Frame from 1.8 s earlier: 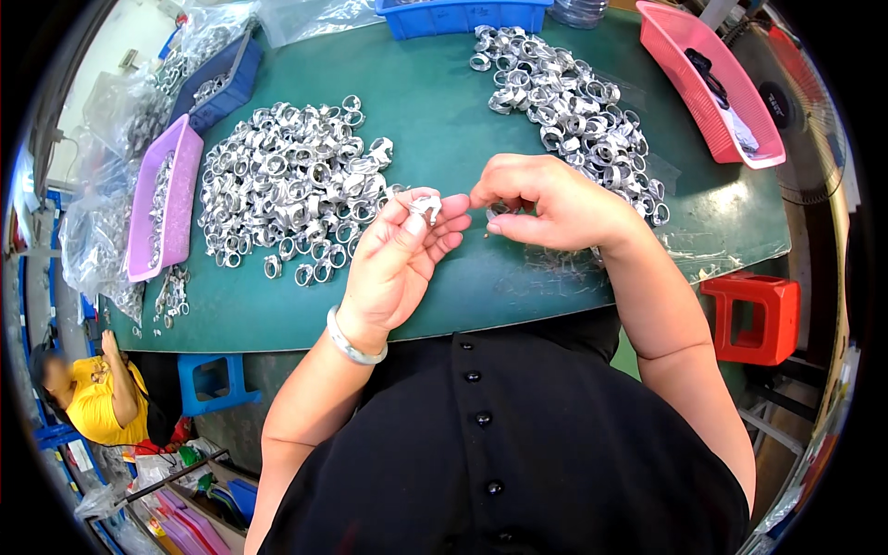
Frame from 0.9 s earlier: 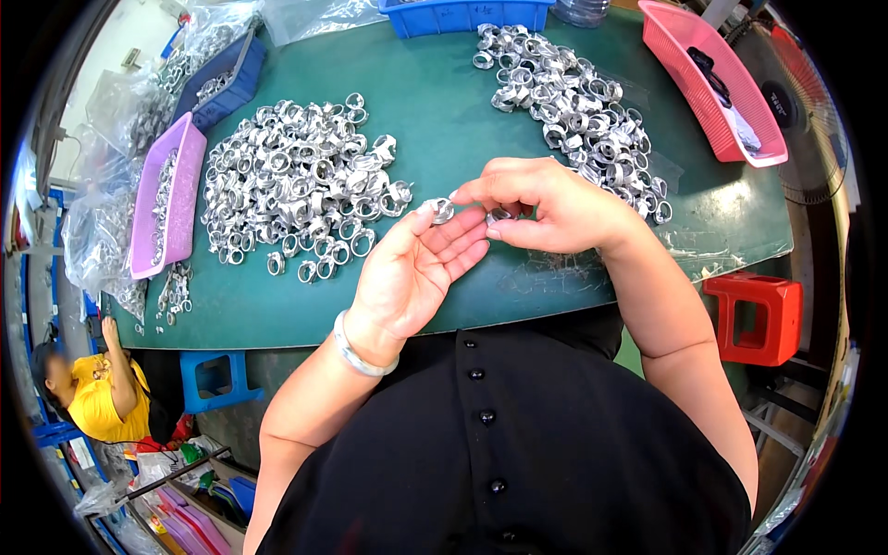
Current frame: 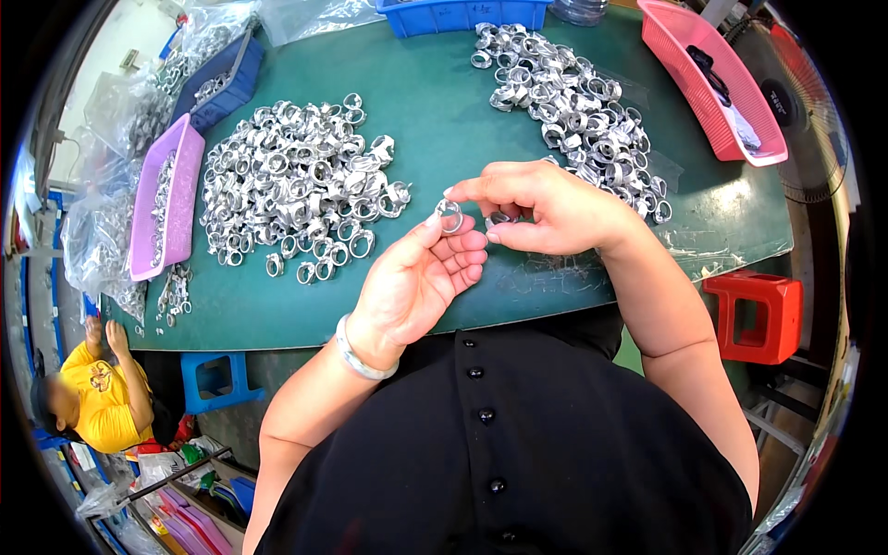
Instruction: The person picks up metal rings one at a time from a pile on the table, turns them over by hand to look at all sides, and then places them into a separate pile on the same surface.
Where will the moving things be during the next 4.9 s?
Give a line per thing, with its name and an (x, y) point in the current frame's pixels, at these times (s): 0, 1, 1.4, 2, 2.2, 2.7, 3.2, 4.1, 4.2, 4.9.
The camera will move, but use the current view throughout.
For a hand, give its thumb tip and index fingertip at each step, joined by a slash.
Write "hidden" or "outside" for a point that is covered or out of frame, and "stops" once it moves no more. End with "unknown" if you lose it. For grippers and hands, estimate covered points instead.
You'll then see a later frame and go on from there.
silver metal ring: (448, 216) (374, 188) hidden hidden hidden hidden hidden hidden hidden hidden
silver metal ring: (499, 219) (479, 201) (473, 211) (461, 209) (461, 208) (463, 207) (460, 212) (442, 207) (440, 209) (321, 163)
left hand: (429, 213)/(463, 222) (361, 186)/(397, 182) (447, 202)/(475, 211) (460, 232)/(440, 182) (461, 232)/(442, 192) (455, 233)/(446, 192) (458, 231)/(449, 196) (424, 217)/(447, 194) (420, 215)/(448, 194) (327, 176)/(315, 160)
right hand: (498, 231)/(449, 196) (485, 211)/(453, 158) (483, 220)/(447, 167) (485, 216)/(452, 173) (484, 215)/(452, 171) (485, 216)/(457, 175) (486, 214)/(457, 179) (486, 189)/(469, 161) (486, 188)/(471, 162) (517, 150)/(513, 112)

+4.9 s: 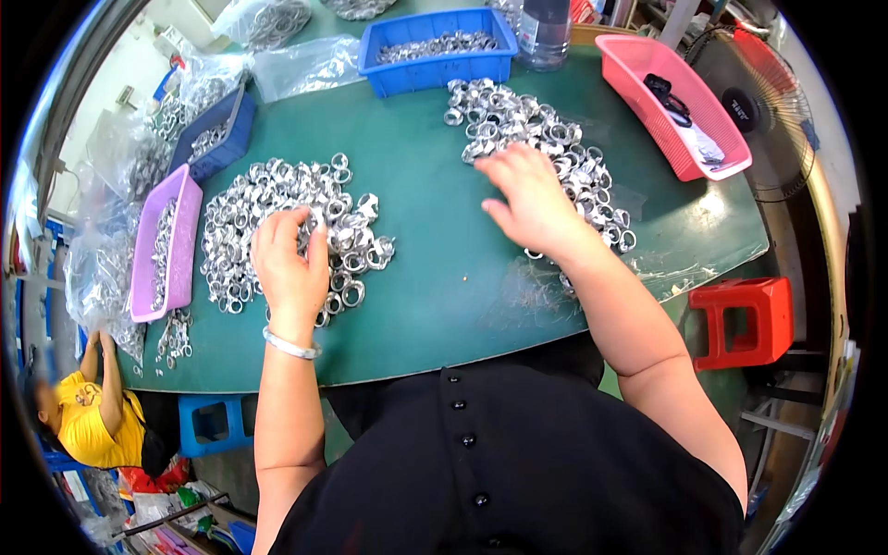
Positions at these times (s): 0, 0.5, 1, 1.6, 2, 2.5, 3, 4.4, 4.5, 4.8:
silver metal ring: hidden hidden hidden (483, 224) (459, 222) (443, 239) (435, 239) (435, 239) (435, 240) (425, 247)
left hand: (320, 231)/(309, 216) (368, 219)/(363, 201) (416, 223)/(414, 210) (419, 235)/(417, 224) (427, 241)/(422, 223) (433, 254)/(435, 233) (419, 241)/(432, 232) (420, 248)/(432, 231) (422, 250)/(432, 231) (431, 257)/(437, 230)
right hand: (489, 200)/(483, 166) (473, 166)/(460, 140) (493, 217)/(465, 207) (494, 241)/(478, 213) (465, 243)/(456, 213) (441, 254)/(439, 231) (424, 258)/(439, 230) (431, 258)/(435, 232) (433, 261)/(436, 234) (445, 259)/(432, 235)

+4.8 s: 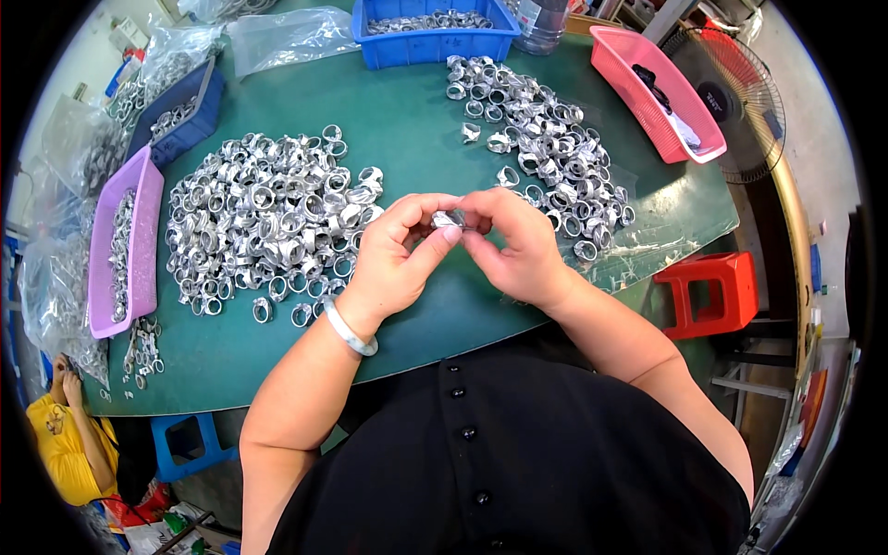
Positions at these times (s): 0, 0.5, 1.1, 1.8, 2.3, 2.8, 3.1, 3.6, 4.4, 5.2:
silver metal ring: hidden hidden hidden (497, 192) (442, 216) (449, 210) (443, 209) (449, 212) stops
left hand: (454, 232)/(458, 204) (458, 247)/(455, 189) (458, 245)/(446, 179) (355, 180)/(347, 159) (445, 224)/(448, 201) (430, 218)/(453, 193) (415, 212)/(450, 200) (421, 211)/(456, 203) (437, 226)/(459, 195) (430, 217)/(467, 190)
right hand: (466, 235)/(459, 208) (481, 225)/(482, 188) (503, 216)/(502, 181) (496, 200)/(490, 170) (464, 233)/(447, 195) (462, 234)/(463, 177) (458, 234)/(457, 182) (464, 227)/(454, 194) (464, 240)/(472, 203) (459, 236)/(474, 212)

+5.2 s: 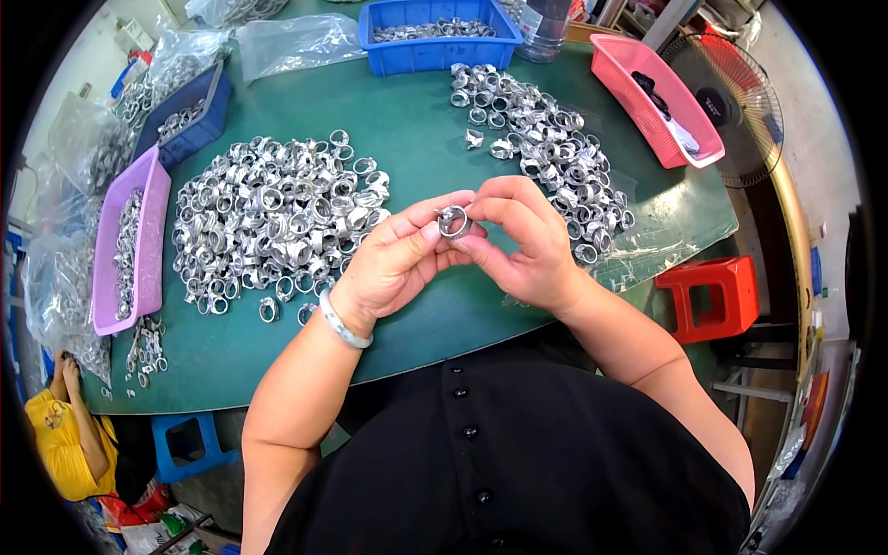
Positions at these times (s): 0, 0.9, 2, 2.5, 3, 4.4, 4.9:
silver metal ring: (452, 221) (394, 182) hidden hidden hidden hidden hidden
pair of interlocked silver rings: hidden (521, 212) (502, 206) (473, 236) (469, 228) (465, 230) (465, 236)
left hand: (433, 220)/(470, 195) (395, 191)/(400, 166) (447, 245)/(444, 202) (468, 264)/(460, 229) (462, 247)/(462, 217) (447, 228)/(459, 224) (440, 223)/(459, 233)
right hand: (462, 239)/(476, 214) (528, 199)/(519, 177) (509, 221)/(512, 207) (481, 255)/(467, 210) (477, 249)/(470, 194) (480, 242)/(470, 203) (478, 253)/(465, 218)

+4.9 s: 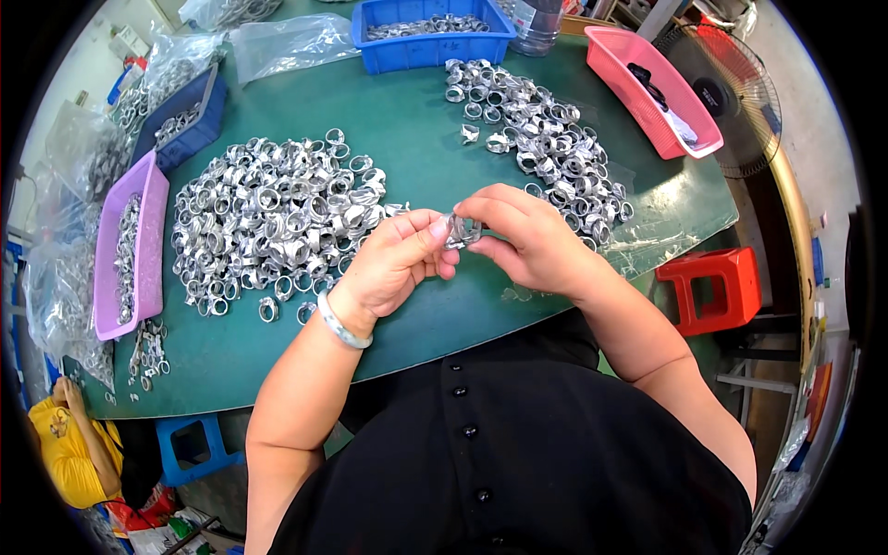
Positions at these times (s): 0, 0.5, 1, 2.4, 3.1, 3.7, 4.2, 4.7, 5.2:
left hand: (436, 218)/(456, 228) (429, 211)/(450, 232) (423, 208)/(448, 230) (470, 262)/(457, 234) (465, 257)/(459, 205) (450, 240)/(460, 197) (449, 241)/(459, 197) (452, 250)/(462, 199) (448, 243)/(460, 192)
right hand: (476, 247)/(461, 213) (471, 246)/(454, 212) (471, 244)/(460, 210) (482, 243)/(466, 208) (482, 239)/(476, 199) (493, 220)/(480, 191) (494, 228)/(481, 195) (497, 237)/(486, 200) (496, 239)/(486, 201)

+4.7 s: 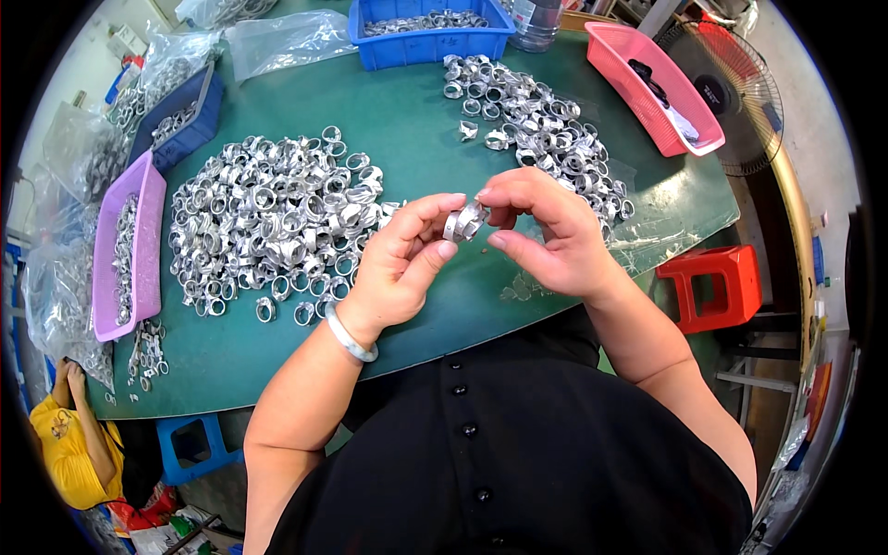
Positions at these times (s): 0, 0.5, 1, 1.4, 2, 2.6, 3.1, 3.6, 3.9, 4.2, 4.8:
pair of interlocked silver rings: (465, 222) (461, 217) (458, 216) (451, 214) (448, 217) (468, 225) (476, 235) stops
left hand: (450, 250)/(460, 197) (446, 243)/(459, 191) (438, 230)/(463, 197) (419, 225)/(462, 208) (416, 221)/(460, 203) (452, 244)/(463, 201) (467, 269)/(445, 186) (467, 270)/(449, 189) (466, 269)/(446, 189) (467, 270)/(447, 193) (466, 263)/(452, 194)
right hand: (495, 237)/(485, 200) (495, 239)/(484, 200) (492, 233)/(483, 199) (487, 234)/(476, 194) (484, 238)/(473, 193) (479, 251)/(474, 201) (487, 252)/(480, 206) (494, 249)/(483, 210) stops

